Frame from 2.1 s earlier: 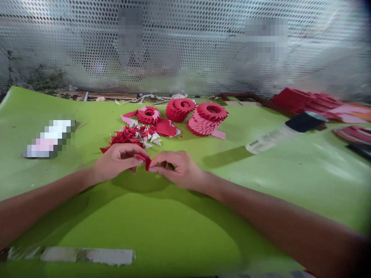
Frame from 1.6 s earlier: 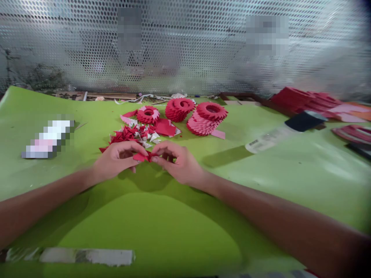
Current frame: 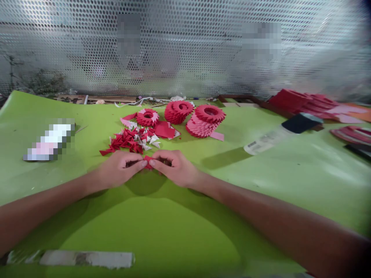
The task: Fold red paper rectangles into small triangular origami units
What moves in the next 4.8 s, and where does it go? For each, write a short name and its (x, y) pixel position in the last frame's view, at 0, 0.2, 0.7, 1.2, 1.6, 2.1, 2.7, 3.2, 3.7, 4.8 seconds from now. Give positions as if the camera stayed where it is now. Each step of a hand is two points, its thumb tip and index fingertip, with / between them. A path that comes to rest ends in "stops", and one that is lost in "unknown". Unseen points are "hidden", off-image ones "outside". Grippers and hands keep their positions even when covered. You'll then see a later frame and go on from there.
left hand: (147, 162)/(140, 173) (147, 161)/(140, 172) (149, 169)/(142, 175) (149, 162)/(143, 168) (149, 165)/(143, 168) (149, 166)/(140, 170) (148, 162)/(141, 168) (148, 165)/(140, 170) (147, 163)/(142, 168) (149, 172)/(142, 176)
right hand: (148, 162)/(151, 169) (148, 163)/(152, 171) (147, 165)/(153, 174) (149, 160)/(153, 170) (149, 161)/(155, 170) (149, 162)/(155, 171) (150, 161)/(154, 170) (150, 163)/(153, 170) (148, 162)/(154, 170) (148, 169)/(152, 174)

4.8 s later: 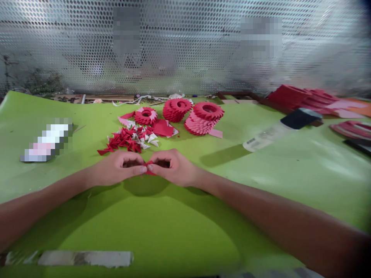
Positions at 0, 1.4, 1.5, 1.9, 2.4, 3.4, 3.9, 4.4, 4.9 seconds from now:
left hand: (147, 171)/(140, 175) (147, 167)/(140, 175) (148, 168)/(139, 175) (146, 169)/(139, 178) (145, 172)/(143, 162) (141, 165)/(139, 168) (140, 161)/(137, 166) stops
right hand: (146, 168)/(150, 173) (144, 163)/(152, 169) (145, 163)/(152, 170) (144, 166)/(152, 172) (146, 163)/(153, 169) (149, 163)/(153, 174) (151, 155)/(150, 170) (148, 159)/(148, 170) (150, 155)/(150, 168)

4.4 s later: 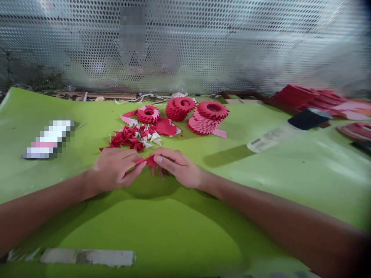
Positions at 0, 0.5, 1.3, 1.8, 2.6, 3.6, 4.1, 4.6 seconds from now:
left hand: (144, 161)/(140, 166) (145, 160)/(140, 165) (144, 163)/(151, 163) (143, 165)/(148, 167) (147, 159)/(140, 168) (150, 167)/(145, 167) (148, 166)/(146, 166) (148, 158)/(147, 158)

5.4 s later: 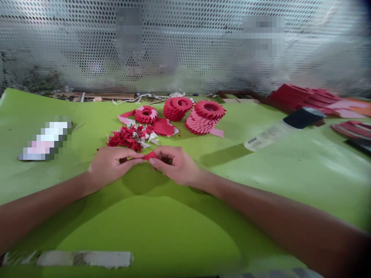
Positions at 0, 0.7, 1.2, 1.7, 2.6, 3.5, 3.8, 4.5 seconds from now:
folded red paper triangle: (150, 156) (150, 156) (146, 157) (144, 161) (144, 156) (143, 155) (143, 158) (145, 158)
left hand: (144, 159)/(144, 158) (143, 157)/(144, 161) (145, 160)/(141, 168) (147, 162)/(139, 173) (144, 156)/(143, 166) (145, 160)/(139, 169) (144, 161)/(141, 171) (146, 162)/(140, 174)
right hand: (148, 161)/(152, 167) (148, 160)/(153, 166) (145, 160)/(150, 168) (145, 162)/(150, 170) (148, 161)/(148, 160) (148, 159)/(154, 150) (143, 165)/(144, 168) (146, 164)/(153, 170)

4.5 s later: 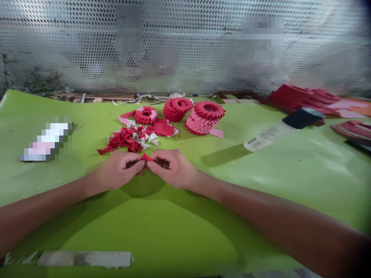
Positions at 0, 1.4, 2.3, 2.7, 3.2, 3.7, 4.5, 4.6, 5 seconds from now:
folded red paper triangle: (145, 158) (146, 163) (147, 164) (149, 166) hidden hidden hidden hidden hidden
red paper rectangle: (163, 127) (163, 127) (163, 127) (163, 127) (163, 127) (163, 127) (161, 129) (161, 129) (153, 150)
left hand: (146, 163)/(141, 174) (147, 166)/(141, 178) (146, 167)/(136, 177) (147, 167)/(138, 177) (124, 133)/(128, 147) (131, 136)/(135, 151) (132, 139)/(135, 154) (132, 139)/(135, 154) (141, 165)/(141, 158)
right hand: (146, 164)/(153, 171) (144, 162)/(153, 173) (145, 163)/(155, 171) (148, 160)/(156, 172) (166, 140)/(167, 140) (165, 142)/(166, 136) (171, 133)/(168, 133) (172, 131)/(168, 132) (159, 141)/(161, 150)

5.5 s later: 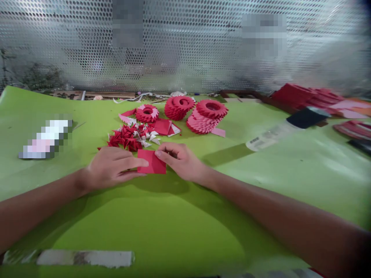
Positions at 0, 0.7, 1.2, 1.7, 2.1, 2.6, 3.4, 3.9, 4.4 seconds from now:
left hand: (144, 171)/(142, 167) (143, 153)/(143, 153) (142, 152)/(141, 151) (147, 158)/(145, 149) (146, 157)/(145, 159) stops
right hand: (154, 152)/(158, 161) (157, 155)/(151, 158) (152, 154)/(150, 154) (154, 155)/(151, 154) (151, 158)/(149, 157) (151, 159)/(149, 159) stops

